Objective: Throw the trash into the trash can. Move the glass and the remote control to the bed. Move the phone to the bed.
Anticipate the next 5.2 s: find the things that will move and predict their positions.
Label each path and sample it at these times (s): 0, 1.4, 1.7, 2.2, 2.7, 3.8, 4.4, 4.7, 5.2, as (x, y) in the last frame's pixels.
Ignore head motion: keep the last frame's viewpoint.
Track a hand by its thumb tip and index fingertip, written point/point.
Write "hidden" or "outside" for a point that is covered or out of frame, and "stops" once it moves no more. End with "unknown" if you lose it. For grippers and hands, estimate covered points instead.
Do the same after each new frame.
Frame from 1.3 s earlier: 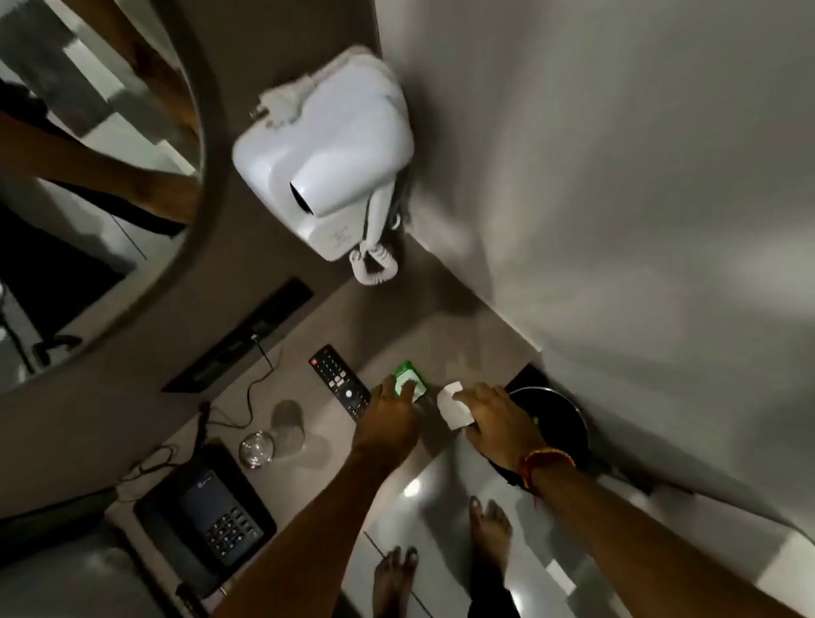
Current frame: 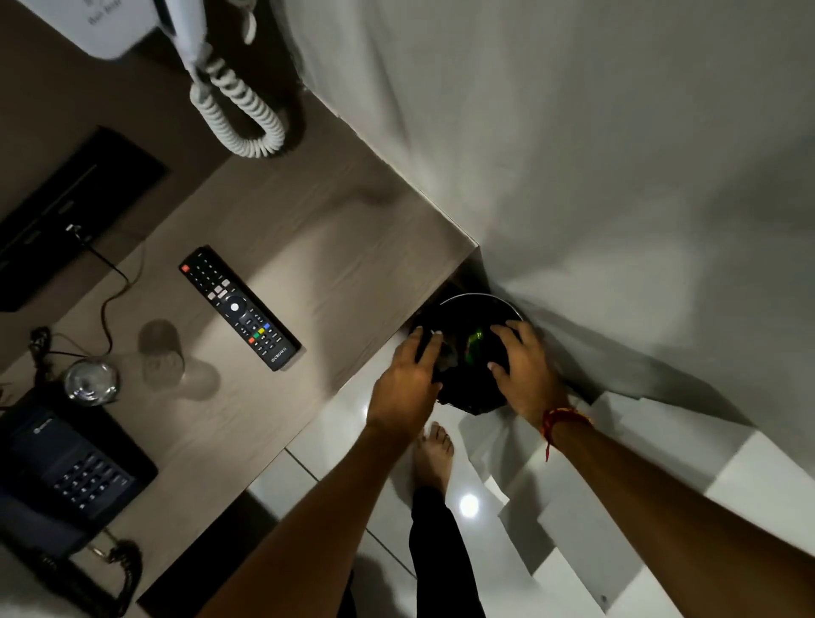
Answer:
clear drinking glass: (121, 377) (66, 444) outside outside outside outside outside outside hidden
black remote control: (239, 308) (166, 367) outside outside outside stops
black desk phone: (61, 482) (61, 482) (61, 482) (61, 482) (61, 482) outside outside outside outside
left hand: (440, 380)/(437, 329) (46, 474)/outside outside outside outside outside outside outside (88, 554)/(33, 484)
right hand: (494, 367)/(496, 332) (117, 435)/(149, 386) outside outside outside outside outside outside (123, 557)/(141, 461)

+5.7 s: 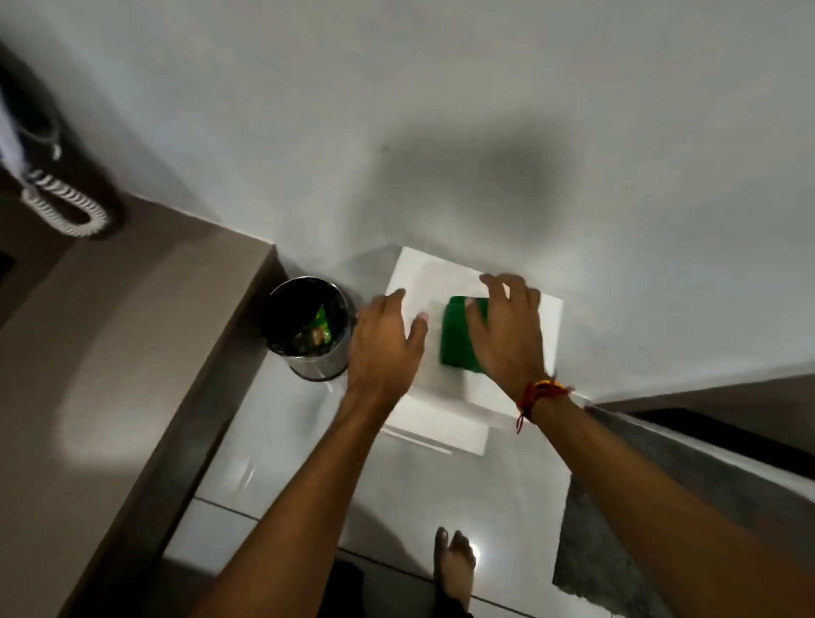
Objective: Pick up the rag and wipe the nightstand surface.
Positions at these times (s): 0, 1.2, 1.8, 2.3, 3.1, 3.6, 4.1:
folded green rag: (469, 334) (42, 465) outside outside (26, 422) (43, 343) (113, 316)
left hand: (421, 313)/(401, 293) outside outside outside (45, 501)/outside (102, 445)/(45, 468) (107, 431)/(51, 457)
right hand: (474, 302)/(486, 284) (46, 457)/(51, 428) outside outside (30, 445)/outside (48, 367)/(26, 349) (129, 333)/(104, 331)

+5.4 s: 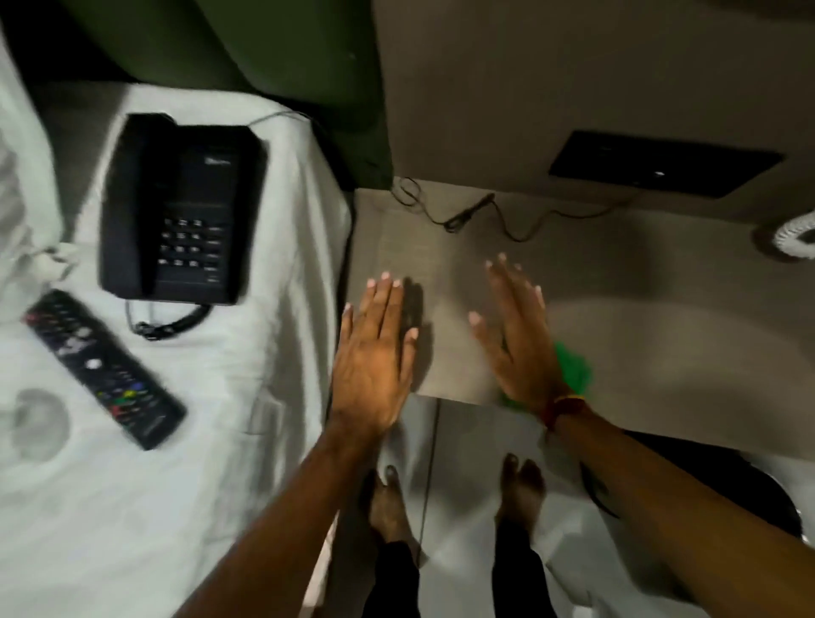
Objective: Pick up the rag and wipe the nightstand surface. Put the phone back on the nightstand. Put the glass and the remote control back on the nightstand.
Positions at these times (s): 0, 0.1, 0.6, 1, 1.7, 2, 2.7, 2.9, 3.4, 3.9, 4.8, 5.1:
clear drinking glass: (19, 431) (19, 431) (19, 431) (19, 431) (19, 431) (19, 431) (19, 431) (16, 424) (8, 407) (257, 269) (577, 248) (586, 244)
black remote control: (104, 370) (104, 370) (104, 370) (104, 370) (104, 370) (104, 370) (89, 370) (84, 370) (117, 354) (372, 245) (657, 277) (654, 275)
black desk phone: (181, 210) (181, 210) (214, 218) (365, 217) (444, 276) (447, 267) stops
left hand: (410, 329)/(396, 279) (360, 280)/(342, 226) (161, 205)/(142, 212) (343, 215)/(285, 186) (437, 279)/(399, 248) (437, 277)/(406, 249) (31, 335)/outside outside outside (283, 288)/(187, 243) (606, 270)/(574, 228) (602, 273)/(567, 224)
right hand: (474, 313)/(490, 264) (422, 259)/(443, 215) (232, 184)/(266, 170) (408, 201)/(417, 179) (456, 277)/(481, 262) (462, 266)/(485, 250) (136, 322)/(134, 257) (32, 410)/(60, 327) (88, 397)/(113, 361) (355, 279)/(388, 249) (643, 288)/(674, 281) (632, 289)/(674, 279)

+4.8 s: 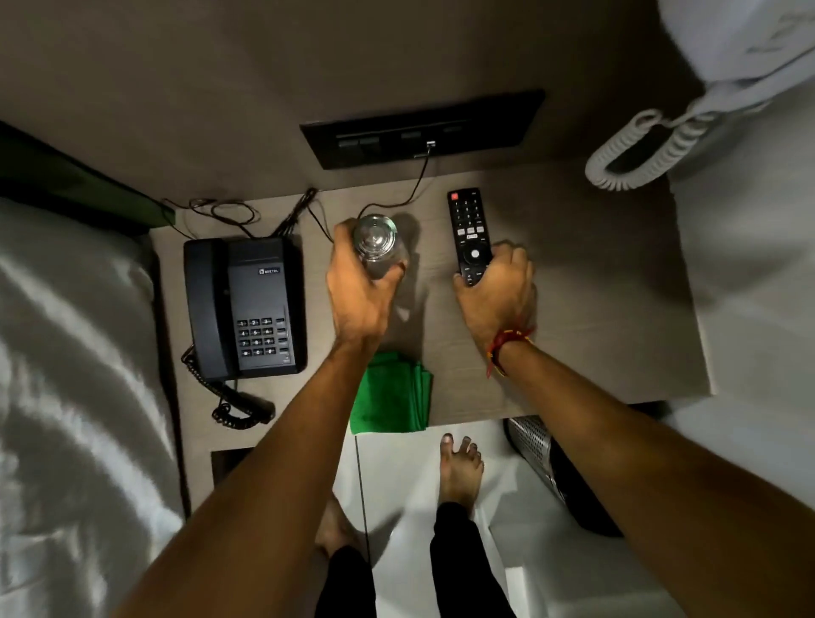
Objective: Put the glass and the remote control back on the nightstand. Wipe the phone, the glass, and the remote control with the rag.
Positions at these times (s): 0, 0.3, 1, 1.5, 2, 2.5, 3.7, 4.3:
folded green rag: (391, 392) (391, 392) (379, 394) (314, 346) (198, 297) (212, 261) (464, 209) (368, 267)
left hand: (407, 266)/(361, 227) (408, 269)/(358, 222) (243, 433)/(184, 386) (240, 429)/(207, 394) (236, 428)/(217, 396) (232, 418)/(217, 390) (406, 282)/(345, 239) (333, 248)/(370, 258)
right hand: (458, 271)/(492, 252) (454, 271)/(497, 247) (356, 412)/(393, 357) (303, 351)/(318, 340) (215, 336)/(169, 299) (216, 258)/(226, 240) (456, 214)/(474, 192) (397, 304)/(358, 268)

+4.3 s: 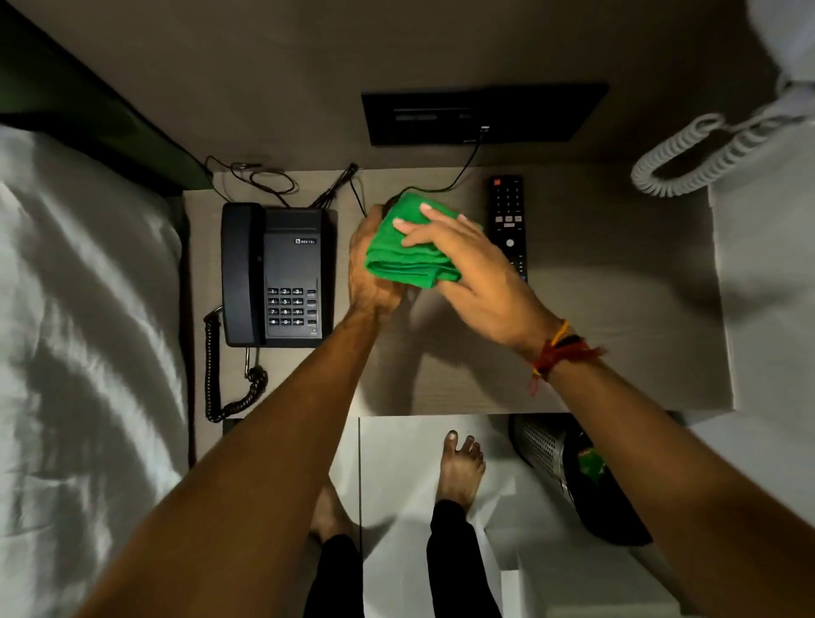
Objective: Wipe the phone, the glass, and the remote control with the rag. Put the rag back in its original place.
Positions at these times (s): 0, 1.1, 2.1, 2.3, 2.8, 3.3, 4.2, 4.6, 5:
clear drinking glass: hidden (388, 211) (399, 252) stops
black remote control: (509, 237) (509, 237) (514, 246) (523, 252) (518, 259) (487, 251) (510, 267) (513, 270) (532, 288)
folded green rag: (415, 241) (467, 250) (557, 245) (550, 248) (560, 190) (553, 287) (622, 320) (687, 369) outside
left hand: (376, 223)/(412, 236) (423, 229)/(395, 215) (497, 259)/(495, 256) (504, 241)/(529, 252) (501, 260)/(518, 259) (471, 250)/(497, 266) (512, 265)/(506, 275) (514, 273)/(491, 276) outside
right hand: (440, 282)/(406, 241) (476, 258)/(473, 239) (551, 244)/(557, 224) (544, 255)/(547, 231) (559, 218)/(567, 180) (548, 301)/(547, 273) (616, 313)/(620, 301) (688, 357)/(686, 349) outside

